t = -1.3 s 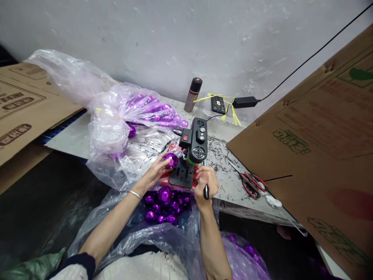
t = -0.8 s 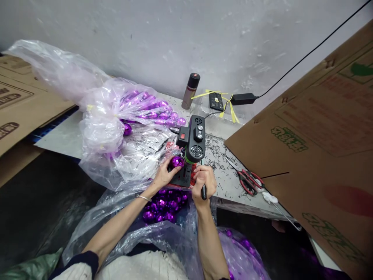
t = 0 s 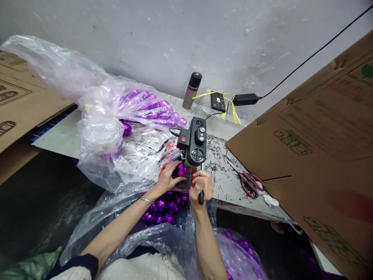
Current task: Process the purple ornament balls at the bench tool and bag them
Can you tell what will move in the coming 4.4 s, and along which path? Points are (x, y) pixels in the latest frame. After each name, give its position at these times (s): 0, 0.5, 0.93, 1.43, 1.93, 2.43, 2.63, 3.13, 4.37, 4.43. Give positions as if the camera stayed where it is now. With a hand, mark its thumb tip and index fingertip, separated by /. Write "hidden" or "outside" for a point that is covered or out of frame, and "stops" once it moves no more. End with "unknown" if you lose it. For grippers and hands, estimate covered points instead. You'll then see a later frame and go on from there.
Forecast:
black drill press lever handle: (201, 197) (200, 198) (194, 195) (206, 197) (204, 196) (211, 193) (215, 189) (214, 191) (208, 197) (206, 196)
purple ornament ball: (182, 170) (183, 170) (183, 170) (178, 190) hidden hidden hidden hidden hidden hidden
purple ornament ball: (126, 129) (126, 129) (126, 129) (126, 129) (128, 126) (159, 160) (169, 169) (170, 166) (183, 169) (183, 170)
left hand: (186, 177)/(183, 163) (186, 178)/(183, 163) (186, 177)/(182, 164) (176, 192)/(176, 176) (142, 126)/(136, 120) (163, 160)/(162, 155) (167, 163)/(171, 163) (172, 163)/(170, 159) (187, 177)/(183, 163) (187, 178)/(183, 163)
right hand: (200, 180)/(191, 184) (198, 182)/(191, 185) (197, 182)/(190, 186) (206, 176)/(196, 185) (204, 178)/(194, 185) (208, 171)/(198, 183) (211, 167)/(201, 181) (210, 168)/(200, 182) (205, 175)/(195, 184) (204, 176)/(194, 183)

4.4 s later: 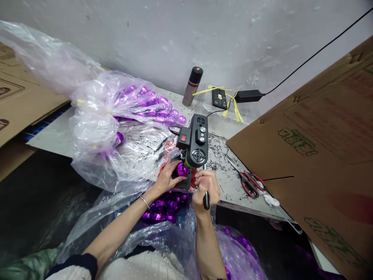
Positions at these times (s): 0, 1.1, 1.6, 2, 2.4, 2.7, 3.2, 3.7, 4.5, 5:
black drill press lever handle: (206, 200) (200, 201) (195, 199) (214, 198) (204, 200) (204, 200) (210, 198) (211, 198) (210, 199) (201, 201)
purple ornament ball: (119, 138) (119, 138) (119, 138) (119, 138) (119, 138) (113, 134) (153, 150) (168, 164) (183, 170) (183, 171)
left hand: (186, 177)/(183, 162) (186, 178)/(183, 163) (185, 177)/(182, 162) (183, 181)/(181, 166) (142, 156)/(145, 149) (118, 142)/(118, 134) (152, 144)/(154, 143) (169, 160)/(168, 155) (186, 176)/(183, 162) (186, 174)/(183, 163)
right hand: (204, 179)/(193, 186) (199, 184)/(190, 187) (196, 184)/(188, 186) (207, 176)/(196, 185) (203, 180)/(193, 187) (202, 180)/(193, 187) (206, 176)/(196, 186) (208, 175)/(197, 185) (205, 177)/(195, 184) (201, 183)/(190, 185)

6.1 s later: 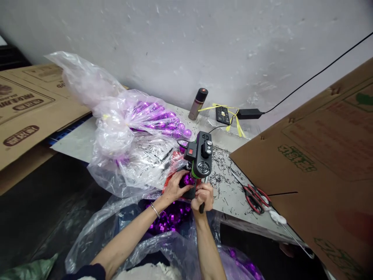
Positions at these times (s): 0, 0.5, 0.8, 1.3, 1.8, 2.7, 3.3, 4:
black drill press lever handle: (202, 208) (217, 209) (212, 209) (212, 209) (212, 209) (214, 209) (214, 209) (208, 210)
purple ornament ball: (189, 180) (183, 195) (184, 213) hidden hidden hidden hidden hidden
purple ornament ball: hidden hidden hidden (166, 148) (171, 176) (188, 178) stops
left hand: (192, 186)/(189, 173) (184, 200)/(185, 181) (168, 144)/(172, 137) (170, 150)/(164, 144) (173, 177)/(170, 167) (189, 184)/(185, 170) (191, 185)/(187, 171) (191, 186)/(187, 173)
right hand: (205, 195)/(196, 196) (215, 186)/(205, 195) (212, 189)/(201, 197) (210, 189)/(200, 196) (211, 189)/(201, 196) (212, 189)/(202, 196) (211, 189)/(200, 195) (208, 193)/(198, 195)

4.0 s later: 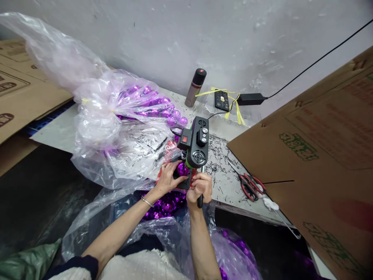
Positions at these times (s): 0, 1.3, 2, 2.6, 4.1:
purple ornament ball: (183, 169) (173, 189) hidden hidden hidden
purple ornament ball: hidden hidden (112, 126) (137, 135) (183, 169)
left hand: (185, 175)/(182, 163) (142, 148)/(143, 141) (116, 130)/(111, 122) (142, 134)/(142, 129) (187, 176)/(182, 161)

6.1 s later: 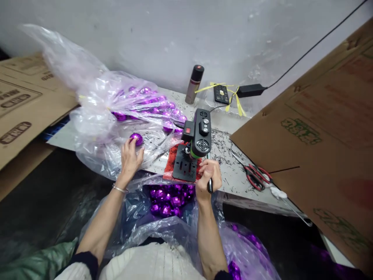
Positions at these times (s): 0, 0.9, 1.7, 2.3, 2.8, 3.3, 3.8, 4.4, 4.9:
black drill press lever handle: (210, 185) (209, 185) (217, 182) (215, 184) (207, 187) (206, 188) (213, 185) stops
purple ornament ball: (136, 140) hidden (172, 159) (187, 160) (188, 162) (187, 162) (187, 163) hidden hidden
purple ornament ball: hidden hidden hidden hidden hidden hidden hidden (180, 134) (167, 146)
left hand: (145, 147)/(141, 140) (162, 128)/(163, 123) (174, 157)/(172, 157) (190, 168)/(185, 155) (191, 170)/(187, 156) (192, 170)/(187, 156) (192, 171)/(189, 157) (181, 136)/(181, 134) (171, 150)/(167, 139)
right hand: (211, 166)/(199, 175) (209, 167)/(199, 176) (214, 160)/(203, 171) (212, 163)/(201, 172) (206, 171)/(196, 174) (207, 173)/(197, 176) (213, 165)/(201, 174) stops

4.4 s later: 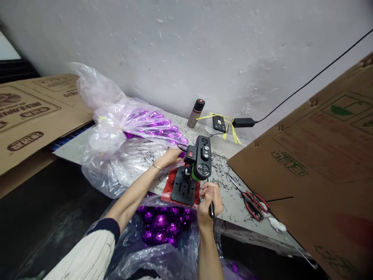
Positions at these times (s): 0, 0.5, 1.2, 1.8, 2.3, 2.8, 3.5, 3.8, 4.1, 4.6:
black drill press lever handle: (212, 210) (212, 210) (215, 209) (214, 209) (206, 212) (205, 213) (203, 211) (220, 203) (212, 209) (213, 208)
purple ornament ball: (181, 155) (169, 165) (184, 184) (188, 184) (187, 185) (187, 186) (189, 183) (186, 189) hidden hidden
left hand: (182, 157)/(183, 155) (173, 171)/(169, 159) (185, 189)/(182, 177) (188, 190)/(186, 177) (188, 190)/(186, 178) (189, 191)/(186, 178) (190, 189)/(187, 176) (188, 198)/(186, 182) (173, 149)/(174, 144) (165, 149)/(167, 148)
right hand: (212, 189)/(201, 198) (211, 188)/(201, 197) (212, 188)/(201, 195) (212, 189)/(201, 195) (207, 196)/(196, 198) (205, 197)/(196, 199) (204, 197)/(196, 200) (216, 183)/(206, 196) (211, 189)/(201, 197) (212, 187)/(201, 197)

